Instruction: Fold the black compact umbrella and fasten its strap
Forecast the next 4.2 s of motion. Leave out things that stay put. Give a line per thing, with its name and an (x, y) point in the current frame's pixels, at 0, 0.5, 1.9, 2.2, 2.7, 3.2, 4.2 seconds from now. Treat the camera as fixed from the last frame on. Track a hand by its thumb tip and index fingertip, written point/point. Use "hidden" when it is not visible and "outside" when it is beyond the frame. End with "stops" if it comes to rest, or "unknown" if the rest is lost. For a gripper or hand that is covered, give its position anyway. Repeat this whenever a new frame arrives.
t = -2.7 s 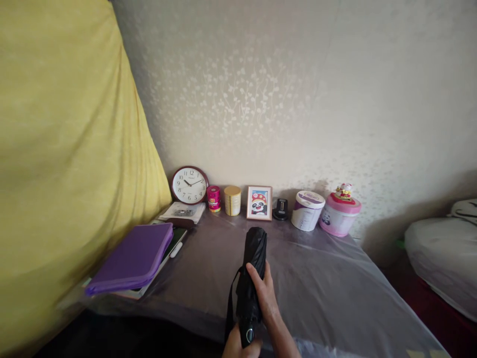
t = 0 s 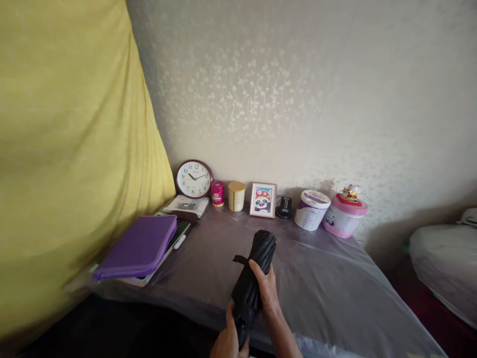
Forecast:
black compact umbrella: (252, 279) (248, 278) (241, 274) (244, 278) stops
left hand: (245, 341)/(230, 304) (255, 324)/(248, 305) (221, 317)/(230, 280) (216, 321)/(236, 287) (217, 319)/(237, 288) (217, 322)/(235, 286) (226, 320)/(230, 284)
right hand: (253, 261)/(258, 255) (251, 264)/(252, 258) (254, 279)/(249, 280) (250, 274)/(245, 275) (247, 270)/(243, 272) (246, 265)/(243, 267) (240, 267)/(238, 262)

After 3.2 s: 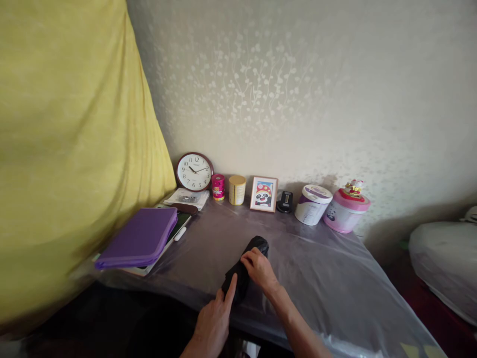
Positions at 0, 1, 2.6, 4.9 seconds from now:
black compact umbrella: (244, 268) (243, 270) (235, 263) (257, 252)
left hand: (217, 311)/(235, 278) (226, 310)/(230, 276) (211, 281)/(208, 261) (231, 295)/(230, 295)
right hand: (246, 257)/(243, 260) (240, 260)/(238, 255) (277, 274)/(273, 274) unknown

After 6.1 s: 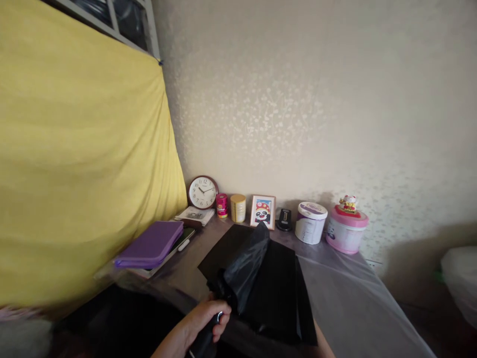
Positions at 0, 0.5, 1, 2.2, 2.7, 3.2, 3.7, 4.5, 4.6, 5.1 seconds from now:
black compact umbrella: (249, 277) (240, 268) (240, 275) (242, 281) (243, 282) (244, 282) (244, 282) stops
left hand: (230, 307)/(224, 321) (228, 296)/(224, 300) (222, 305)/(225, 284) (219, 312)/(226, 280) (218, 316)/(228, 290) (216, 318)/(234, 288) (218, 317)/(232, 288) (223, 321)/(227, 289) stops

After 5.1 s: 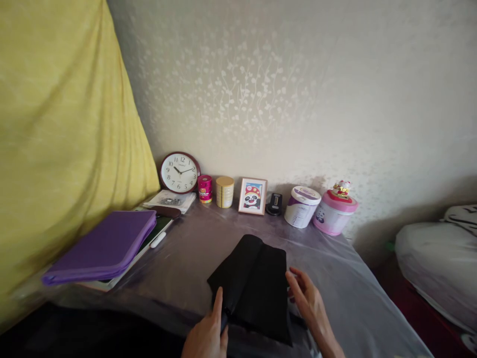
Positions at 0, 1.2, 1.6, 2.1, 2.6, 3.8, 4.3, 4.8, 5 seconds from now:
left hand: (222, 328)/(218, 288) (223, 324)/(219, 290) (225, 327)/(233, 285) (224, 318)/(227, 288) (225, 318)/(221, 285) stops
right hand: (289, 275)/(288, 270) (233, 253)/(237, 245) (232, 253)/(236, 245) (230, 282)/(220, 278) (238, 248)/(233, 248) (286, 278)/(286, 273) (270, 274)/(266, 267) (235, 250)/(239, 241) (233, 254)/(240, 243)

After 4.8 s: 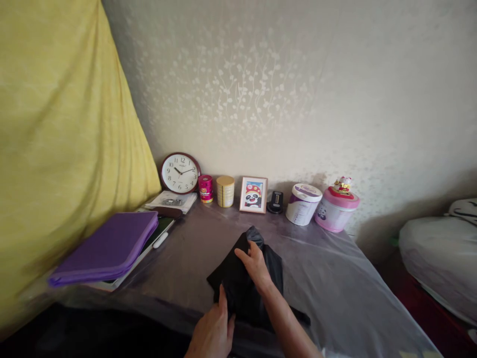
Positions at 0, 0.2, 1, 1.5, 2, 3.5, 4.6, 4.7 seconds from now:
left hand: (228, 315)/(222, 286) (228, 314)/(222, 287) (226, 312)/(231, 280) (228, 311)/(225, 283) (228, 313)/(225, 284) (228, 310)/(225, 285) (227, 312)/(224, 286) (226, 312)/(222, 287)
right hand: (237, 249)/(241, 240) (234, 252)/(241, 242) (232, 262)/(226, 258) (237, 258)/(230, 254) (237, 254)/(229, 249) (283, 263)/(282, 263) (242, 242)/(246, 235) (241, 243)/(246, 235)

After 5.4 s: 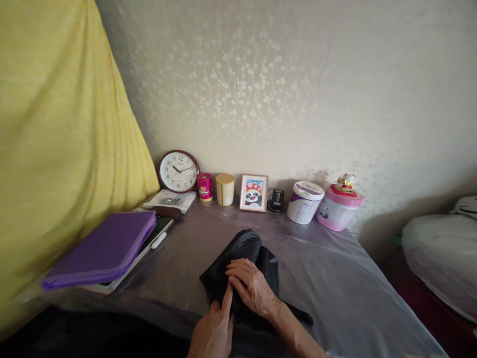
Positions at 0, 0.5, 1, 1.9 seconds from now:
black compact umbrella: (238, 275) (237, 276) (237, 277) (274, 287)
left hand: (225, 313)/(230, 282) (225, 314)/(225, 279) (224, 312)/(221, 278) (229, 340)/(233, 321)
right hand: (234, 276)/(224, 272) (243, 236)/(239, 231) (245, 238)/(240, 235) unknown

